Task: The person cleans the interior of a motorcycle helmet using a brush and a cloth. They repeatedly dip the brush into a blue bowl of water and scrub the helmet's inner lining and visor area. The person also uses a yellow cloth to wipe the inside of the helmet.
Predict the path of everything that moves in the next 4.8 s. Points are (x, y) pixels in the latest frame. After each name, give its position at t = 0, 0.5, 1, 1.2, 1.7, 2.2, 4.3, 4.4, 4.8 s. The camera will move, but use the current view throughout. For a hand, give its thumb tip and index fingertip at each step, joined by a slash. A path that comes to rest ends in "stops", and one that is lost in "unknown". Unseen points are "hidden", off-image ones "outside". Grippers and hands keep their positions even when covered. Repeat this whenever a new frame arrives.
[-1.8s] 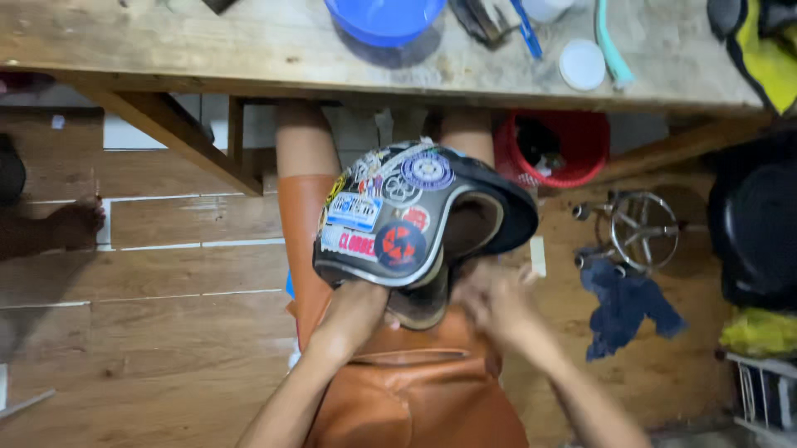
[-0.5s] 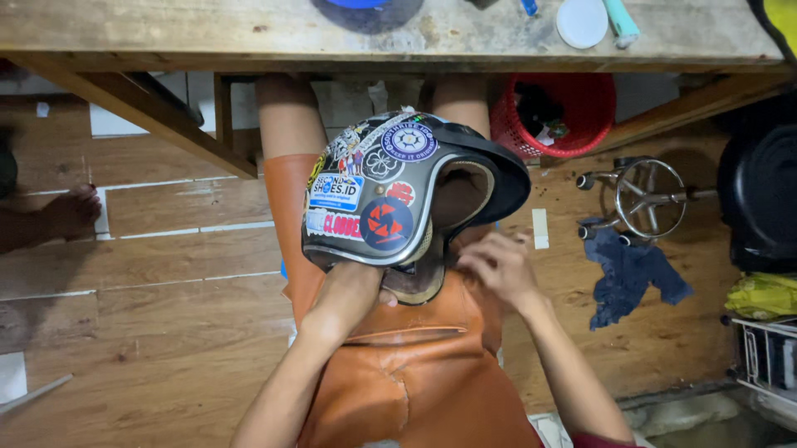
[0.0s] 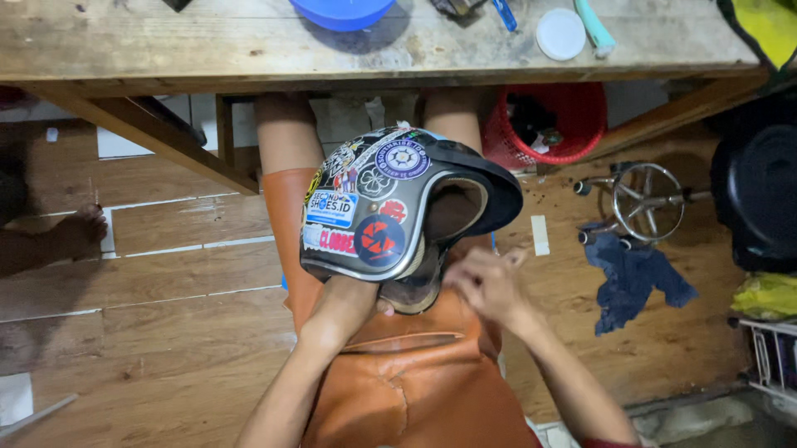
small black toothbrush: (461, 274) (451, 282) (464, 279) (464, 250) (461, 230) (444, 241) (445, 281) (415, 268) (437, 280)
left hand: (398, 309)/(384, 284) (390, 306)/(380, 287) (388, 310)/(376, 289) (386, 311)/(374, 290) (380, 296)/(374, 293) (390, 315)/(379, 286) (369, 316)/(365, 285) stops
right hand: (451, 273)/(453, 279) (452, 277)/(452, 283) (458, 287)/(460, 284) (458, 271)/(460, 274) (459, 261)/(463, 266) (451, 226)/(464, 229) (450, 278)/(453, 280) (450, 252)/(440, 261) (436, 288)/(441, 289)

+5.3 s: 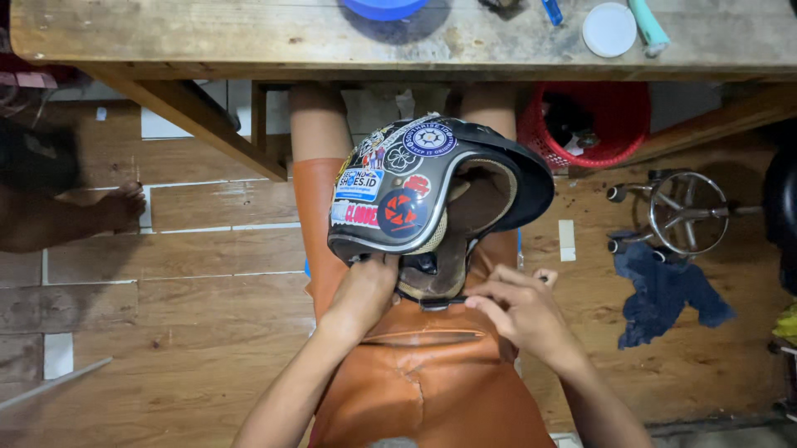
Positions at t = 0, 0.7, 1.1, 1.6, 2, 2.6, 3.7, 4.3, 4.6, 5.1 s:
small black toothbrush: (466, 299) (472, 271) (465, 271) (483, 258) (450, 233) (483, 245) (456, 254) (528, 92) outside outside
left hand: (392, 305)/(390, 270) (410, 280)/(389, 271) (422, 257)/(414, 247) (428, 264)/(411, 247) (406, 254)/(401, 271) (398, 254)/(396, 242) (411, 268)/(411, 249) (407, 315)/(430, 280) (423, 309)/(433, 293) (421, 309)/(411, 290)
right hand: (472, 304)/(472, 306) (474, 280)/(476, 285) (468, 280)/(468, 279) (492, 268)/(485, 266) (456, 242)/(451, 249) (491, 263)/(497, 258) (438, 274)/(450, 250) (556, 104)/(542, 99) outside outside

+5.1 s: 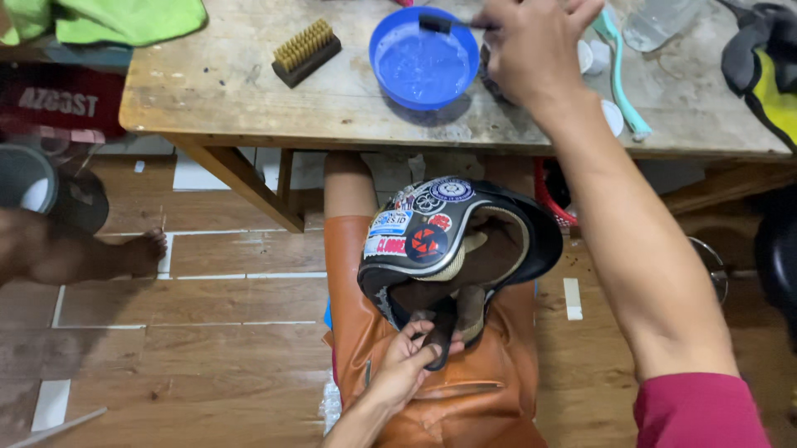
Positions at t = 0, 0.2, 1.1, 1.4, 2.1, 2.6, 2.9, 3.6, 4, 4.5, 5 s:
small black toothbrush: (463, 25) (465, 87) (471, 316) (467, 323) (468, 323) (457, 358) (471, 322) (468, 330) (482, 339) (444, 59) (473, 53)
left hand: (442, 354)/(433, 335) (444, 361)/(434, 340) (439, 367)/(443, 342) (437, 359)/(445, 338) (439, 356)/(444, 335) (442, 361)/(439, 342) (445, 372)/(447, 344) (450, 376)/(455, 339) (450, 372)/(454, 335) (441, 360)/(450, 338) (443, 360)/(451, 333)

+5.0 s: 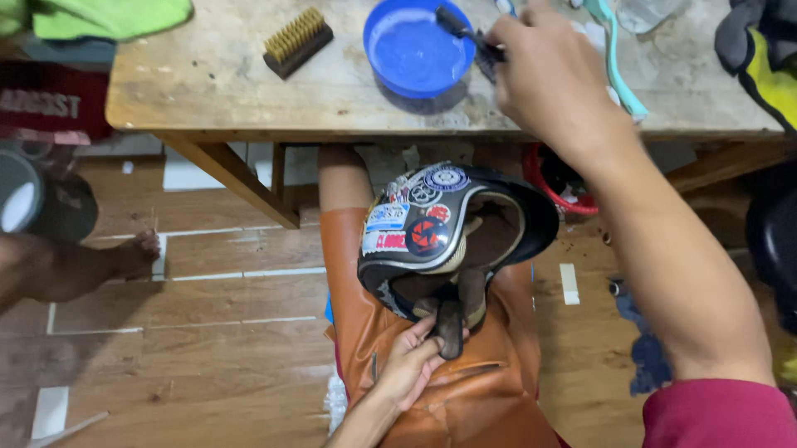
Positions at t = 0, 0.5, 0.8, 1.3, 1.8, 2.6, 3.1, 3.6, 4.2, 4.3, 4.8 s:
small black toothbrush: (473, 36) (483, 328) (467, 326) (464, 336) (461, 341) (460, 342) (473, 331) (471, 331) (500, 65) (470, 28) (459, 22)
left hand: (449, 349)/(455, 322) (453, 346)/(459, 317) (455, 349)/(455, 314) (462, 354)/(459, 322) (451, 364)/(451, 322) (448, 365)/(447, 323) (444, 357)/(448, 318) (441, 363)/(446, 322) (419, 365)/(433, 330) (428, 379)/(437, 329) (452, 285)/(453, 281)
right hand: (510, 76)/(496, 46) (509, 370)/(492, 334) (486, 368)/(478, 332) (479, 370)/(479, 355) (464, 382)/(467, 373) (465, 388)/(462, 368) (477, 334)/(488, 329) (474, 338)/(487, 342) (514, 67)/(521, 79) (482, 27)/(491, 36) (474, 29)/(484, 29)

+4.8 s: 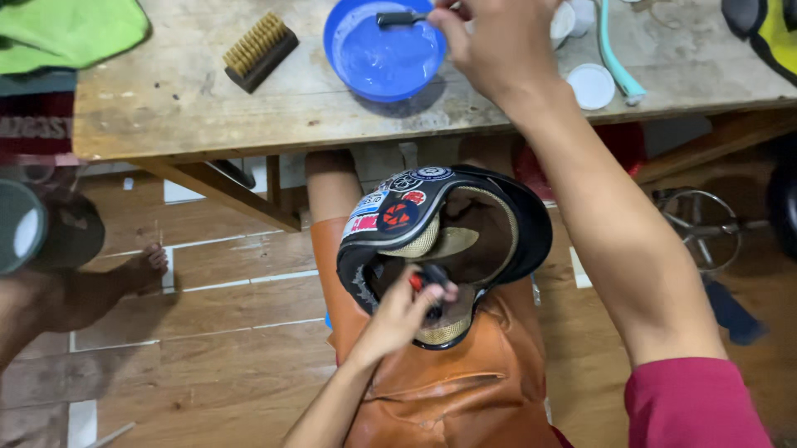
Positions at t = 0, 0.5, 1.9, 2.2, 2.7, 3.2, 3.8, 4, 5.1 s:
small black toothbrush: (421, 17) (489, 297) (459, 297) (471, 279) (470, 288) (467, 295) (460, 305) (462, 292) (538, 272)
left hand: (442, 296)/(443, 290) (431, 284)/(447, 278) (426, 285)/(436, 283) (430, 300)/(422, 287) (444, 319)/(459, 305) (452, 334)/(443, 290) (451, 331)/(442, 287) (454, 334)/(445, 297) (447, 331)/(453, 305)
right hand: (438, 24)/(449, 23) (508, 300)/(506, 301) (460, 303)/(467, 308) (466, 286)/(468, 285) (474, 300)/(473, 294) (469, 308)/(473, 307) (463, 312)/(465, 310) (463, 297)/(466, 294) (543, 281)/(553, 273)

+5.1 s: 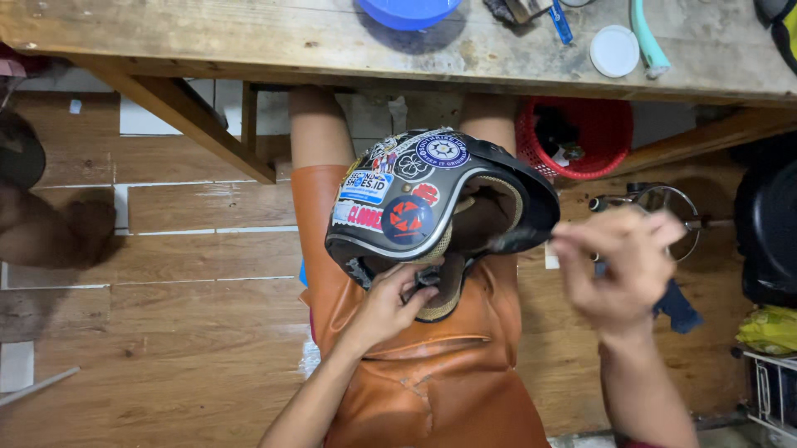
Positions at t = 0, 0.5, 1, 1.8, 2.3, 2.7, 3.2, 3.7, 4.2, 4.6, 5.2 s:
small black toothbrush: (545, 235) hidden hidden (471, 259) (455, 251) (447, 266) (449, 279) (465, 265) (477, 264) (467, 262) (714, 20)
left hand: (431, 294)/(440, 268) (425, 280)/(421, 280) (429, 289)/(406, 294) (441, 299)/(432, 257) (441, 300)/(431, 259) (438, 298)/(424, 257) (432, 291)/(427, 276) (409, 285)/(418, 267) (428, 263)/(429, 261) (420, 265)/(430, 262) (414, 263)/(415, 262)

